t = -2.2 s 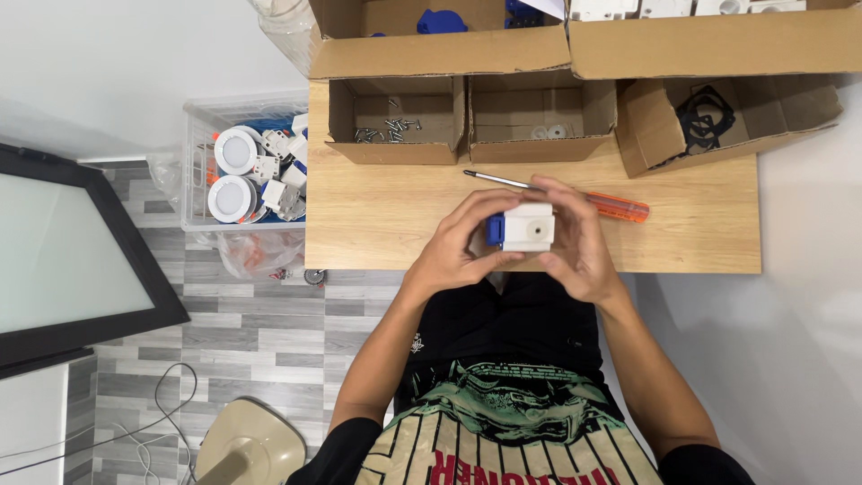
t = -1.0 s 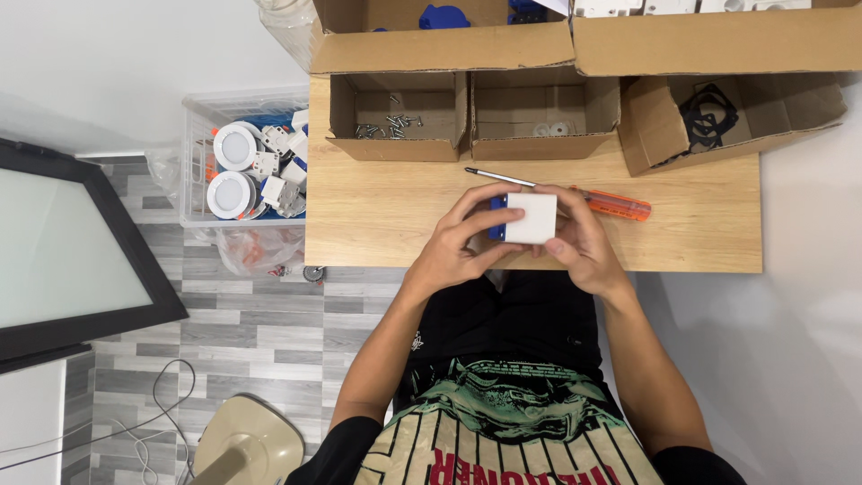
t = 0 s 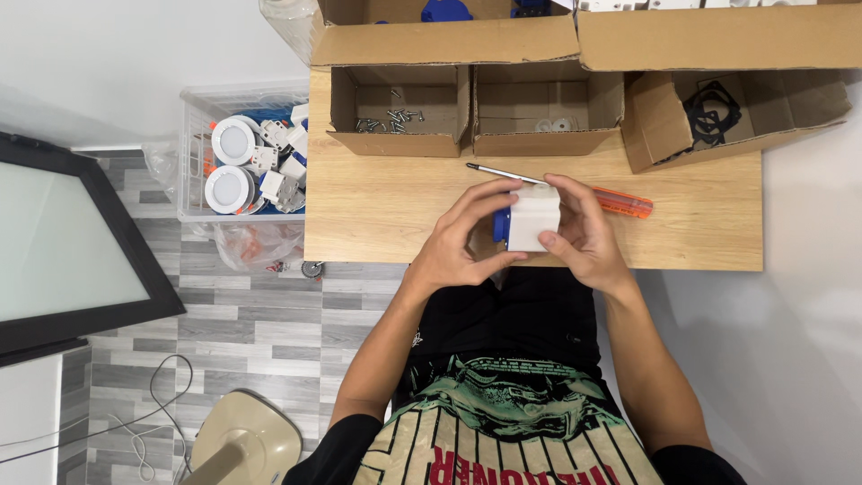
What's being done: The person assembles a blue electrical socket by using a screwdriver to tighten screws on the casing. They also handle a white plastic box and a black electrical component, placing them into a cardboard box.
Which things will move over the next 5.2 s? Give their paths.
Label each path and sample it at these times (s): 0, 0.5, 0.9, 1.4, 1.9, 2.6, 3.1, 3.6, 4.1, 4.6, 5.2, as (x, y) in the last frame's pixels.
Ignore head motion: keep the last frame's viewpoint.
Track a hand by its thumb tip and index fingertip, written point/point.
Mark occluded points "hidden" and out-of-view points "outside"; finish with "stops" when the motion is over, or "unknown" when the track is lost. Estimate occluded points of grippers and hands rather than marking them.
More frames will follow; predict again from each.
left hand: (529, 256)/(522, 196) (522, 243)/(514, 180) (519, 232)/(515, 184) (528, 242)/(511, 174) (521, 240)/(515, 187) (524, 243)/(508, 182) (525, 241)/(502, 167) (521, 234)/(510, 186) (517, 230)/(500, 168) (520, 237)/(512, 193) (516, 247)/(503, 175)
right hand: (544, 233)/(554, 175) (532, 249)/(543, 193) (526, 250)/(542, 177) (534, 236)/(549, 169) (533, 238)/(542, 170) (533, 243)/(542, 178) (539, 236)/(540, 197) (570, 222)/(551, 170) (524, 247)/(527, 208) (539, 227)/(549, 166) (523, 239)/(542, 193)

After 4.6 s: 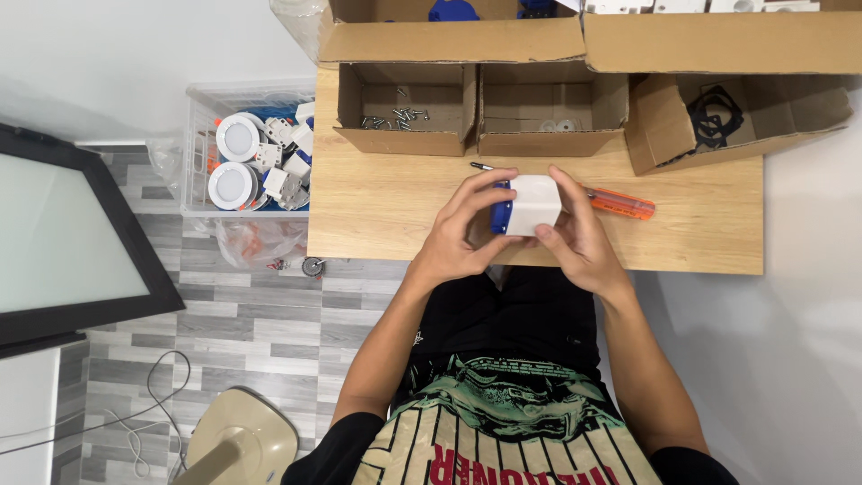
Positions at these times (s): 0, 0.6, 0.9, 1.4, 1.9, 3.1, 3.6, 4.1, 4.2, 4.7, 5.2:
assembled white and blue socket: (527, 206) (520, 214) (504, 218) (224, 158) (294, 148) hidden hidden hidden hidden hidden hidden
left hand: (524, 236)/(517, 192) (520, 246)/(508, 174) (506, 256)/(491, 204) (245, 170)/(195, 150) (304, 166)/(286, 143) outside outside outside (677, 483)/(671, 478) outside outside
right hand: (543, 227)/(554, 167) (527, 238)/(547, 193) (518, 240)/(543, 196) (516, 244)/(520, 203) (510, 242)/(509, 207) unknown

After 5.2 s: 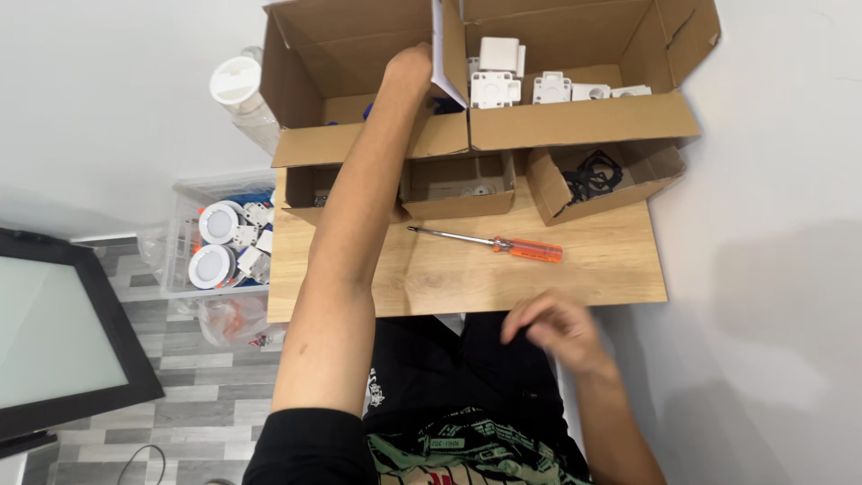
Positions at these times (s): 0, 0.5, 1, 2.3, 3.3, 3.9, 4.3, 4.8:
blue socket cover with black terminal block: hidden (416, 46) (373, 186) (448, 271) stops
black rubber gasket: hidden hidden hidden (601, 157) (450, 283) (445, 266) stops
left hand: (438, 87)/(439, 82) (404, 71)/(423, 40) (387, 212)/(356, 173) (471, 297)/(446, 265) (443, 290)/(442, 286) (438, 280)/(439, 276) stops
right hand: (529, 329)/(522, 325) (599, 164)/(604, 152) (587, 175)/(613, 154) (614, 161)/(614, 157) (464, 285)/(461, 278) (464, 271)/(458, 268) stops

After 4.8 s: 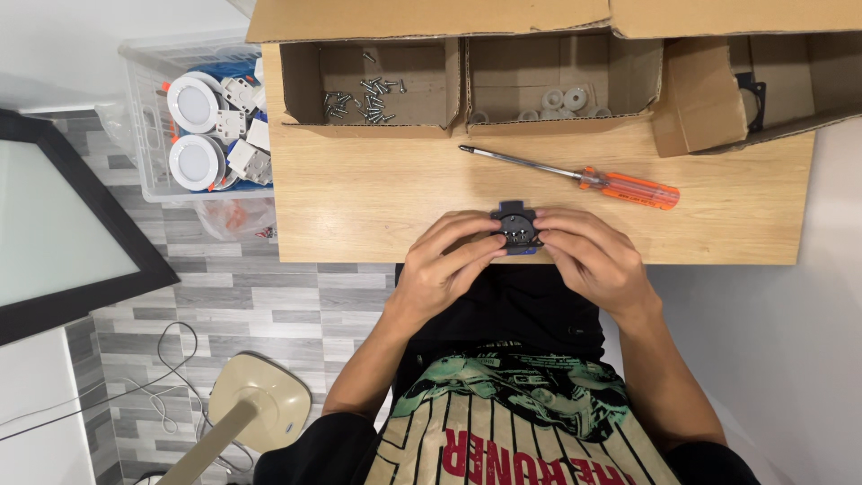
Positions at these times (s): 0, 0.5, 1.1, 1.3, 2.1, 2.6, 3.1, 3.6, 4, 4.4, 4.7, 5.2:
blue socket cover with black terminal block: (516, 229) (516, 230) (515, 229) (515, 231) (515, 239) (510, 236) (510, 242) (502, 251) (497, 251) (480, 237) (482, 224) (481, 219)
black rubber gasket: (516, 226) (516, 228) (515, 228) (515, 229) (515, 238) (510, 235) (510, 240) (502, 251) (497, 251) (480, 237) (484, 226) (483, 220)
left hand: (503, 247)/(510, 240) (503, 247)/(509, 238) (500, 250)/(505, 248) (501, 249)/(505, 251) (522, 272)/(499, 235) (520, 256)/(507, 226) (517, 263)/(507, 234) (513, 275)/(512, 236) (513, 270)/(505, 233) (498, 251)/(480, 217) (499, 243)/(480, 209) (498, 237)/(479, 206)
right hand: (536, 231)/(535, 233) (533, 238)/(533, 237) (530, 247)/(529, 245) (529, 246)/(528, 246) (541, 247)/(545, 224) (532, 219)/(525, 211) (529, 220)/(530, 217) (529, 238)/(530, 223) (538, 226)/(535, 208) outside outside outside

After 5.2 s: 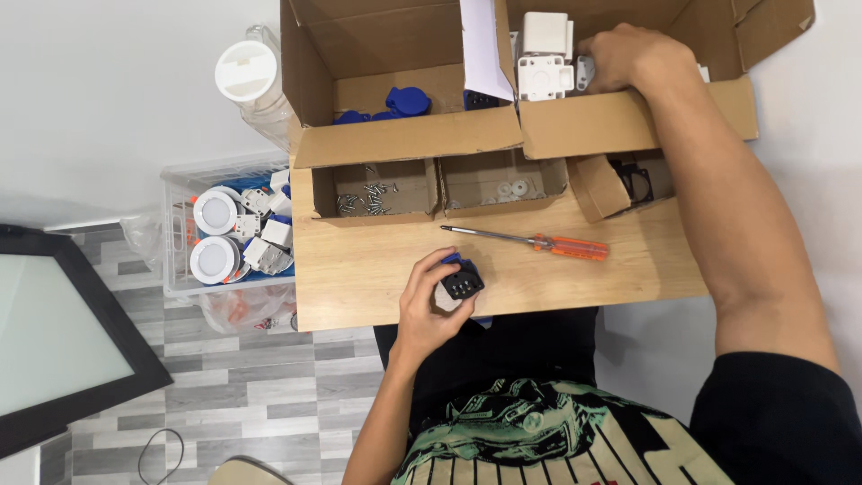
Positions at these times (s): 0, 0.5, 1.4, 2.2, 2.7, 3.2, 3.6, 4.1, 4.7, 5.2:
blue socket cover with black terminal block: (461, 278) (457, 275) (452, 299) (475, 280) (477, 280) (479, 274) (482, 272) (478, 280) stops
black rubber gasket: (462, 279) (459, 278) (464, 302) hidden hidden hidden hidden hidden hidden hidden
white plastic socket housing: (586, 71) (646, 50) (482, 287) (486, 283) stops
left hand: (475, 291)/(458, 268) (473, 294)/(445, 259) (467, 332)/(439, 271) (484, 311)/(474, 278) (488, 309)/(478, 280) (496, 301)/(486, 265) (498, 300)/(488, 266) (547, 232)/(525, 178) (538, 225)/(520, 183) (528, 220)/(520, 180)
right hand: (589, 94)/(573, 59) (630, 88)/(678, 17) (482, 314)/(479, 259) (485, 312)/(473, 260) (487, 312)/(475, 259) (482, 312)/(476, 254) (484, 310)/(475, 253) (486, 308)/(479, 257) (483, 308)/(477, 255) (481, 314)/(477, 255)

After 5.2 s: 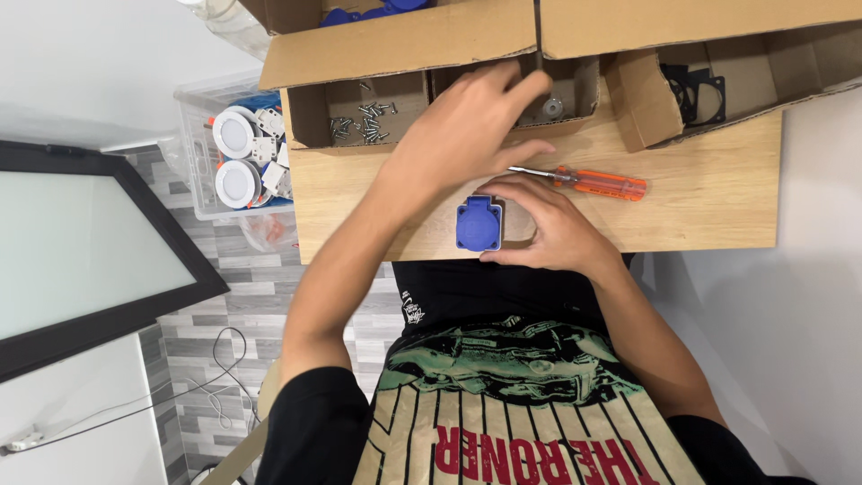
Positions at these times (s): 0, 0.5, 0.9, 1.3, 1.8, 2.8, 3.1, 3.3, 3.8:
blue socket cover with black terminal block: (478, 225) (477, 213) (477, 213) (464, 227) (457, 226) (465, 255) (471, 263) (475, 264) (465, 266)
white plastic socket housing: (488, 222) (479, 203) (479, 203) (471, 218) (463, 223) (476, 233) (483, 237) (483, 235) (477, 247)
small white cable grommet: hidden (515, 226) (514, 255) (534, 216) (510, 221) (510, 241) (520, 240) hidden hidden
left hand: (544, 149)/(535, 96) (521, 240)/(526, 237) (504, 267)/(497, 251) (482, 247)/(466, 215) (477, 246)/(465, 214) (479, 268)/(474, 252) (482, 268)/(484, 266) (484, 262)/(491, 266) (480, 276)/(477, 260)
right hand: (483, 259)/(481, 191) (542, 259)/(538, 212) (516, 267)/(522, 250) (530, 227)/(537, 213) (510, 227)/(508, 214) (508, 245)/(506, 235) (514, 243)/(516, 231) (523, 216)/(519, 237) (533, 267)/(527, 238)

